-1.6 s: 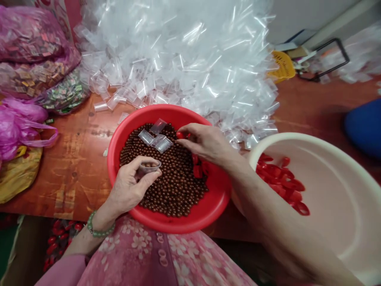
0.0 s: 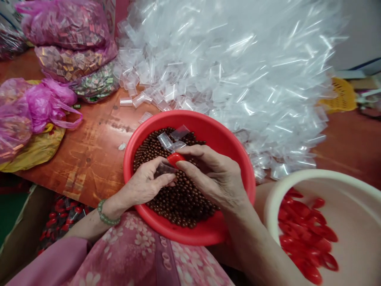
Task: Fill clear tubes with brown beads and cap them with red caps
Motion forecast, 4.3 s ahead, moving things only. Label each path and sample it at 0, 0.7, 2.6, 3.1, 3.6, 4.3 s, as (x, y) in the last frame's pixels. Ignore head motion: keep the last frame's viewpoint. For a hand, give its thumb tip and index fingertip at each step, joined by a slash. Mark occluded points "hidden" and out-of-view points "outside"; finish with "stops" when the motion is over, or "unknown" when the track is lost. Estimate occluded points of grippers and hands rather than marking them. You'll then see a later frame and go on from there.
clear plastic tube: (165, 168) (163, 171) (85, 216) hidden hidden hidden
red cap: (175, 160) (167, 162) hidden hidden hidden hidden
clear plastic tube: (183, 150) (183, 150) (183, 151) hidden hidden (169, 180)
left hand: (179, 177)/(177, 172) (180, 176)/(174, 177) (102, 219)/(109, 212) (164, 197)/(164, 198) (162, 195)/(168, 192) (168, 192)/(174, 160)
right hand: (178, 163)/(174, 154) (155, 188)/(164, 152) (187, 158)/(183, 160) unknown

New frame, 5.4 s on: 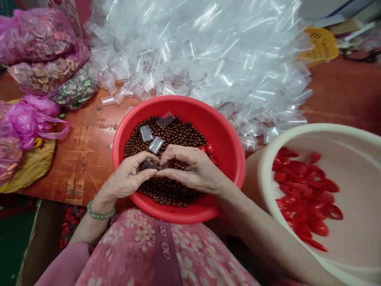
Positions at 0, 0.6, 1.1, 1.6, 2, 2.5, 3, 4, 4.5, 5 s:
clear plastic tube: (150, 166) (148, 159) (151, 157) (150, 168) (155, 168) (151, 162) (152, 165) stops
red cap: hidden hidden (201, 154) (195, 162) (190, 155) (173, 164) (166, 164) (161, 154) (167, 151) (168, 152)
left hand: (159, 171)/(161, 167) (157, 166)/(161, 161) (163, 164)/(164, 155) (164, 174)/(165, 165) (174, 173)/(168, 165) (171, 170)/(162, 163) (155, 154)/(164, 162) (166, 177)/(173, 165) (167, 173)/(170, 168) (165, 169)/(167, 167)
right hand: (156, 173)/(158, 169) (230, 147)/(224, 146) (205, 167)/(206, 164) (187, 165)/(192, 165) (185, 153)/(192, 140) (181, 167)/(170, 147) (175, 170)/(159, 151) (165, 154)/(157, 149) (171, 152)/(160, 149) (173, 153)/(163, 152)

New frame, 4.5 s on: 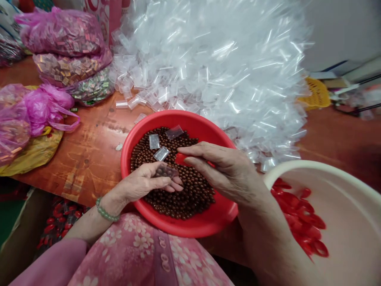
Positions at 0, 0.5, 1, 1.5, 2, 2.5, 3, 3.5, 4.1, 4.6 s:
clear plastic tube: (167, 172) (165, 169) (164, 171) (159, 174) (159, 172) (157, 170) (158, 170) (157, 169) (158, 168) (155, 171)
red cap: (181, 159) (181, 161) (166, 160) (165, 158) (163, 157) (159, 152) (161, 154) (161, 153) (163, 152) (166, 151)
left hand: (179, 180)/(179, 177) (178, 176)/(177, 175) (177, 183)/(176, 179) (156, 154)/(172, 174) (157, 152)/(171, 173) (155, 150)/(169, 173) (157, 151)/(168, 174) (156, 151)/(166, 172) (156, 153)/(168, 166) (151, 156)/(168, 170)
right hand: (184, 161)/(174, 156) (187, 162)/(176, 159) (170, 162)/(161, 156) (167, 158)/(163, 153) (164, 156)/(160, 152) (161, 153)/(162, 150) (162, 152)/(163, 150) (162, 151)/(163, 150) (166, 149)/(165, 149) (170, 150)/(170, 148)

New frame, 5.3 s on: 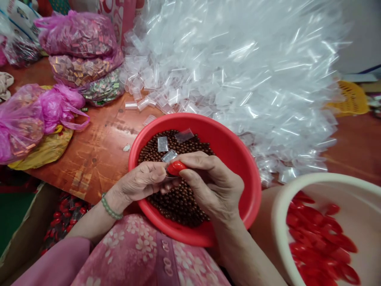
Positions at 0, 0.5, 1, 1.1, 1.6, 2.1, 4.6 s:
left hand: (164, 173)/(179, 180) (167, 172)/(177, 182) (168, 170)/(174, 179) (166, 167)/(173, 174) (165, 161)/(178, 174) (150, 143)/(173, 156) (93, 195)/(94, 189)
right hand: (179, 171)/(179, 167) (176, 176)/(177, 172) (175, 174)/(173, 171) (166, 182)/(169, 166) (157, 181)/(167, 155) unknown

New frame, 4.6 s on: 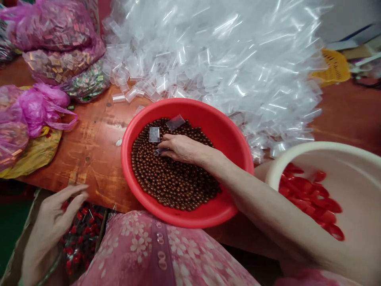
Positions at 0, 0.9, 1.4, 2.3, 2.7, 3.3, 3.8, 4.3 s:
clear plastic tube: (160, 151) (157, 162) (156, 170) (167, 164) (158, 164) (161, 158) (161, 161) (162, 163)
left hand: (87, 195)/(89, 189) (146, 161)/(155, 154) (143, 160)/(152, 148) (165, 171)/(169, 154) (163, 170)/(166, 161) (162, 165)/(165, 161) (163, 165)/(167, 162) (164, 166)/(169, 159)
right hand: (162, 153)/(160, 153) (172, 157)/(168, 162) (155, 181)/(147, 171) (167, 174)/(164, 159) (166, 172)/(171, 169) (164, 166)/(164, 164) (173, 169)/(184, 175) (214, 144)/(213, 147)

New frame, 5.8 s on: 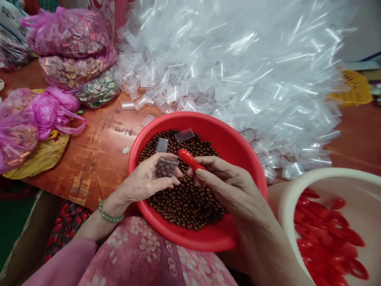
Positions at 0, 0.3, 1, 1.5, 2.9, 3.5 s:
clear plastic tube: (166, 168) (163, 165) (159, 161) (164, 166) (171, 179) (170, 174)
red cap: (190, 160) (182, 175) (181, 173) hidden (178, 162) (174, 164)
left hand: (181, 183)/(178, 160) (182, 176)/(176, 160) (179, 167)/(171, 159) (190, 176)/(182, 170) (181, 193)/(191, 184) (184, 184)/(182, 180)
right hand: (196, 172)/(191, 161) (188, 182)/(179, 174) (190, 185)/(182, 173) (180, 179)/(171, 167) (178, 163)/(185, 162) (174, 165)/(179, 163)

